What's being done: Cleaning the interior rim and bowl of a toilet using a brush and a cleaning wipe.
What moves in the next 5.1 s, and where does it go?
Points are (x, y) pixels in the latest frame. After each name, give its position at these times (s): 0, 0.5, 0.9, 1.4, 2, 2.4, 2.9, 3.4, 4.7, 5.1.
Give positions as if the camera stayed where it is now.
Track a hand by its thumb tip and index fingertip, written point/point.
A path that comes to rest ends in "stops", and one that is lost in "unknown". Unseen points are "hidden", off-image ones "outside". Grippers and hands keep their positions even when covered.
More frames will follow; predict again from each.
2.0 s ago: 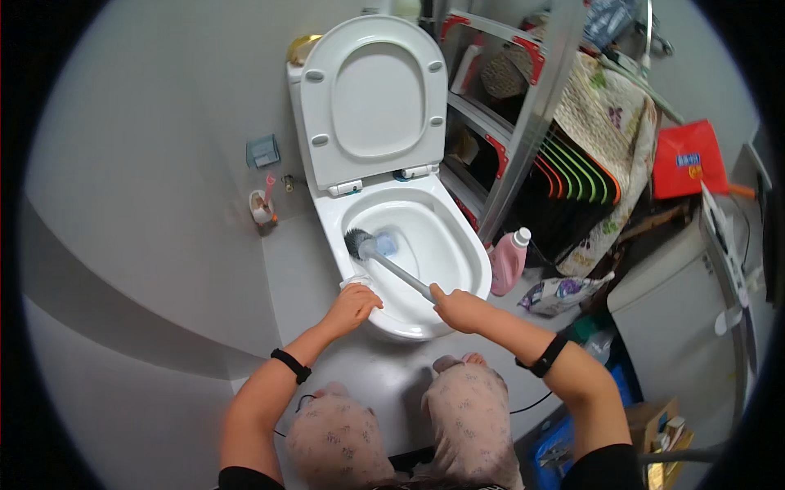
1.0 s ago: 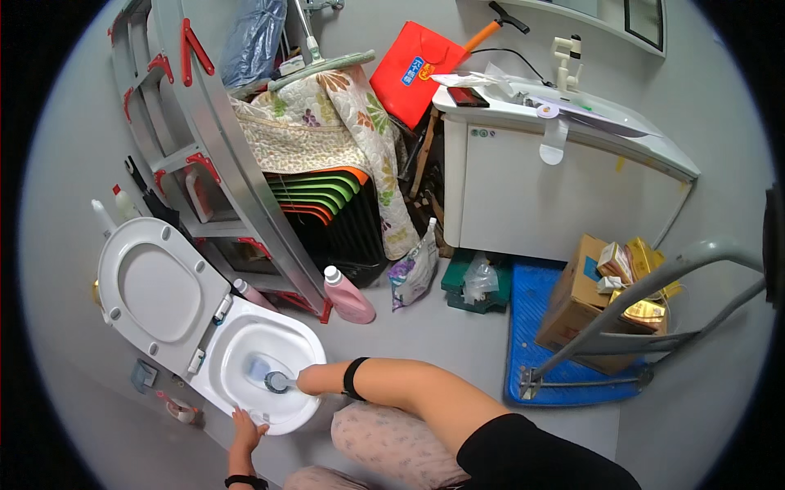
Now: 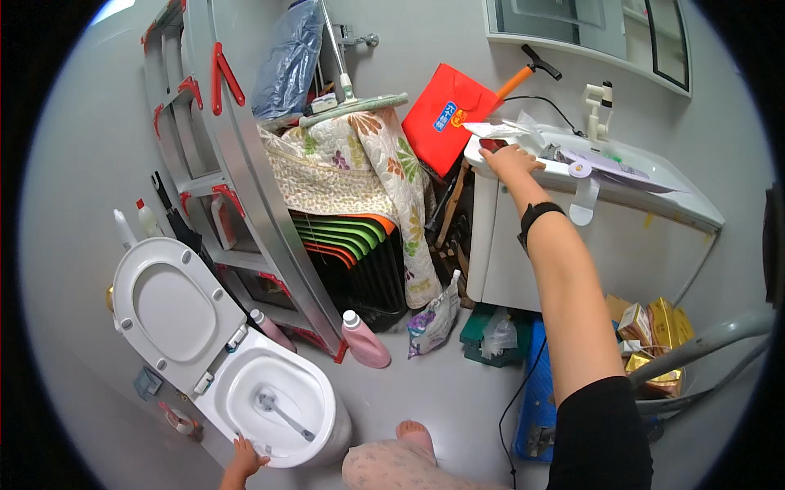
grey toilet brush: (286, 418) (286, 418) (286, 418) (286, 418) (286, 418) (286, 418) (281, 412) (270, 404) (296, 405) (299, 424)
white cleaning wipe: (258, 447) (259, 450) (259, 448) (259, 448) (260, 454) (260, 448) (244, 430) (242, 428) (211, 425) (205, 424)
left hand: (271, 458)/(244, 437) (271, 458)/(245, 438) (270, 458)/(245, 439) (271, 458)/(246, 439) (272, 464)/(246, 443) (269, 455)/(257, 439) (265, 437)/(243, 423) (262, 438)/(256, 433) (209, 432)/(199, 418) (205, 434)/(193, 420)
right hand: (485, 150)/(520, 146) (497, 174)/(525, 156) (498, 181)/(519, 153) (495, 183)/(524, 145) (489, 154)/(516, 139) (385, 240)/(376, 218) (323, 434)/(323, 428) (289, 412)/(293, 408) (338, 388)/(331, 380) (341, 395)/(330, 386)

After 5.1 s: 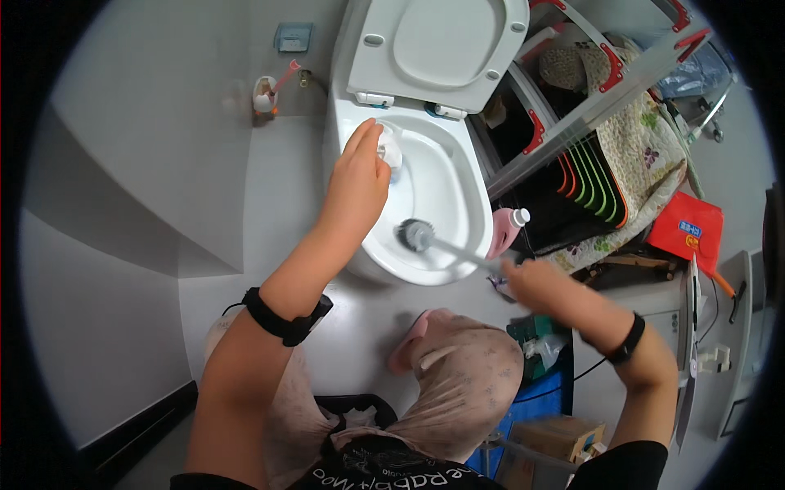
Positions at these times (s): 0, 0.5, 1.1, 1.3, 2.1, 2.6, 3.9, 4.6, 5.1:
grey toilet brush: (455, 251) (414, 189) (426, 200) (409, 184) (430, 204) (433, 227) (417, 206) (434, 238) (446, 252)
white cleaning wipe: (389, 146) (360, 126) (349, 127) (323, 127) (318, 105) (327, 97) (324, 151) (343, 171) (340, 163)
left hand: (373, 153)/(375, 124) (347, 129)/(343, 116) (338, 131)/(345, 124) (316, 130)/(326, 120) (311, 107)/(324, 101) (321, 99)/(332, 93) (311, 134)/(323, 137) (342, 165)/(341, 156) unknown
right hand: (516, 277)/(513, 260) (437, 205)/(435, 202) (459, 215)/(460, 210) (433, 194)/(435, 193) (467, 228)/(461, 218) (479, 265)/(473, 251) (442, 233)/(443, 226) (477, 274)/(469, 254) (511, 294)/(494, 268)

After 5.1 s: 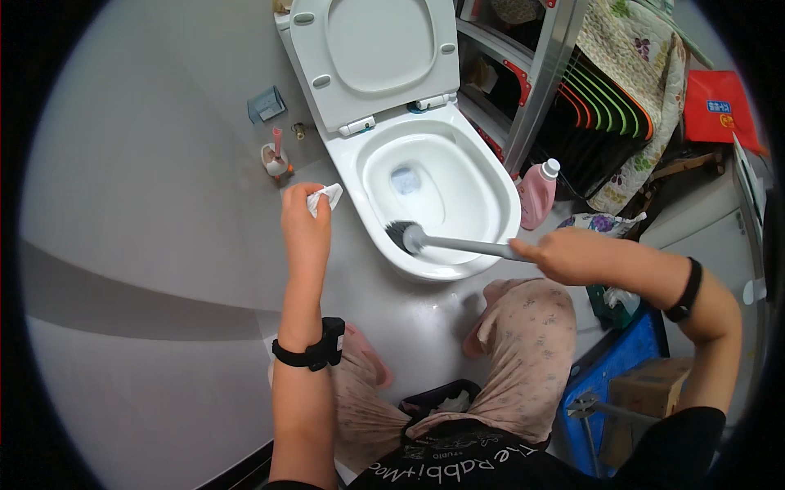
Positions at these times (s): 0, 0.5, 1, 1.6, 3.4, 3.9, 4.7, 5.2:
grey toilet brush: (461, 245) (449, 220) (423, 189) (479, 155) (429, 187) (484, 189) (515, 191) (441, 195)
white cleaning wipe: (335, 207) (329, 203) (336, 196) (333, 197) (358, 181) (377, 181) (384, 187) (359, 191)
right hand: (541, 262)/(516, 242) (490, 234)/(484, 227) (436, 195)/(436, 197) (507, 177)/(502, 171) (457, 188)/(451, 183) (544, 198)/(523, 186) (579, 191)/(557, 177) (481, 187)/(472, 187)

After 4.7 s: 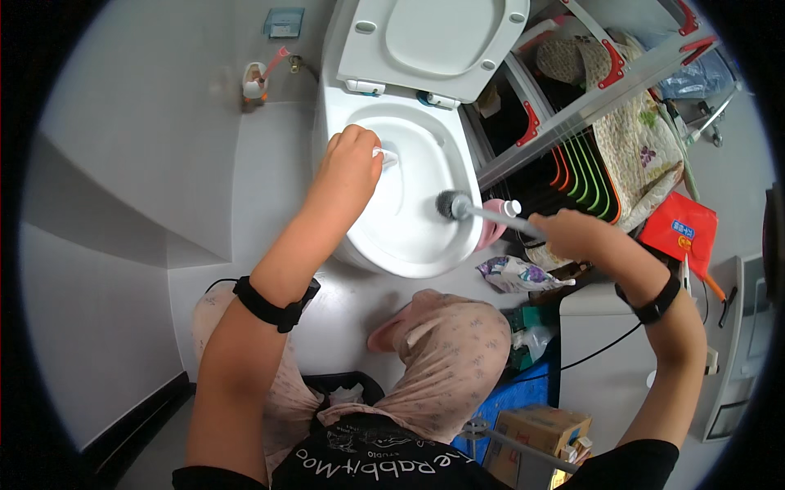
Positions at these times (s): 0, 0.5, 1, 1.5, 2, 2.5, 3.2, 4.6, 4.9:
grey toilet brush: (494, 217) (414, 189) (394, 178) (420, 207) (410, 174) (394, 167) (414, 181) (412, 201) (422, 205)
white cleaning wipe: (385, 157) (360, 149) (372, 141) (373, 141) (378, 145) (383, 141) (389, 144) (387, 143) (397, 151)
left hand: (378, 153)/(375, 143) (358, 147)/(357, 138) (364, 141)/(363, 130) (367, 139)/(365, 130) (376, 145)/(376, 134) (375, 142)/(375, 129) (374, 141)/(370, 130) (376, 142)/(372, 133) (385, 147)/(383, 139)
right hand: (553, 242)/(536, 221) (456, 198)/(446, 194) (416, 193)/(412, 184) (464, 236)/(452, 216) (424, 187)/(426, 190) (390, 160)/(399, 163) (426, 184)/(429, 188) (452, 231)/(437, 207) (461, 231)/(447, 211)

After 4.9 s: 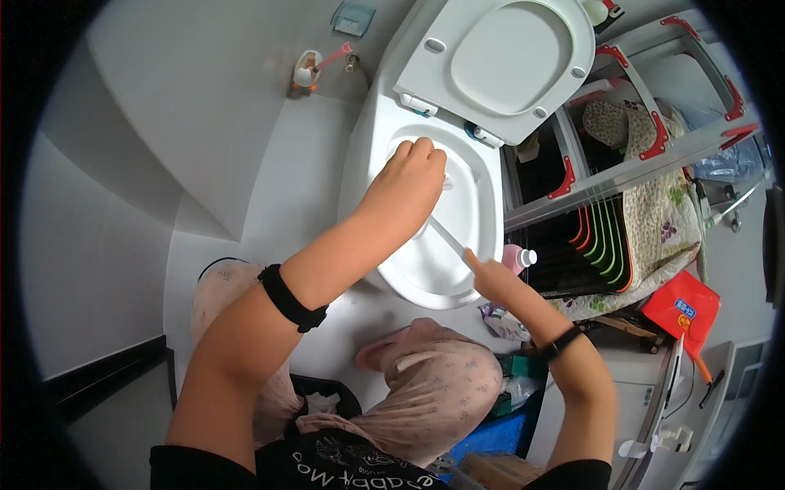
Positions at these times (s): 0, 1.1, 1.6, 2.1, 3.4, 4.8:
grey toilet brush: (448, 238) (424, 188) (430, 196) (436, 204) (444, 206) (414, 192)
white cleaning wipe: (446, 181) (421, 161) (445, 165) (429, 162) (450, 176) (416, 161)
left hand: (435, 174)/(435, 166) (411, 158)/(412, 146) (420, 158)/(421, 146) (417, 160)/(417, 148) (435, 171)/(436, 159) (408, 155)/(409, 143)
right hand: (479, 272)/(470, 249) (432, 211)/(433, 203) (426, 205)/(427, 199) (456, 226)/(454, 212) (455, 217)/(457, 213) (433, 206)/(429, 198)

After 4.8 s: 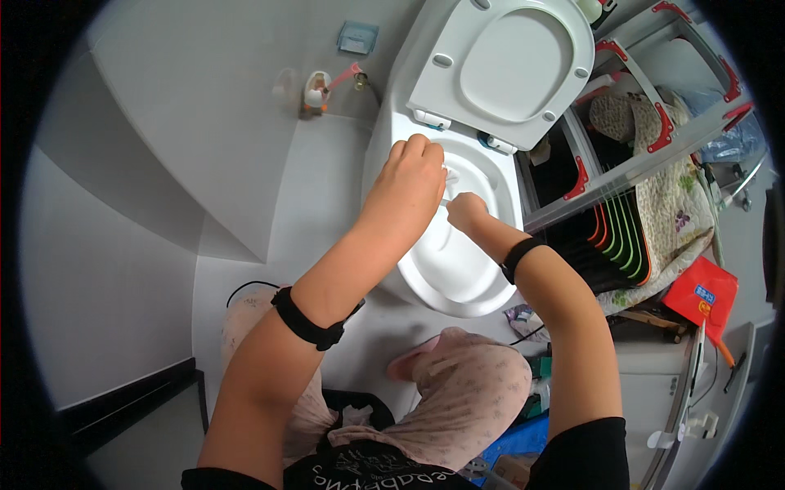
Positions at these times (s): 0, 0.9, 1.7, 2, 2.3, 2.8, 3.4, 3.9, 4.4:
grey toilet brush: (445, 203) (473, 232) (480, 267) (474, 236) (471, 235) (464, 203) (483, 203) (479, 202) (468, 198)
white cleaning wipe: (450, 176) (475, 176) (472, 176) (478, 178) (482, 179) (473, 155) (458, 159) (463, 160) (456, 166)
left hand: (443, 171)/(443, 159) (463, 170)/(461, 159) (461, 173)/(460, 160) (469, 174)/(468, 163) (469, 171)/(468, 160) (459, 151)/(458, 138) (449, 158)/(447, 148) (447, 153)/(445, 143) (444, 159)/(443, 148)
right hand: (465, 216)/(460, 209) (499, 258)/(493, 238) (520, 305)/(511, 279) (505, 275)/(499, 253) (483, 256)/(482, 252) (456, 201)/(461, 202) (505, 199)/(512, 204) (497, 197)/(506, 201) (477, 191)/(486, 194)

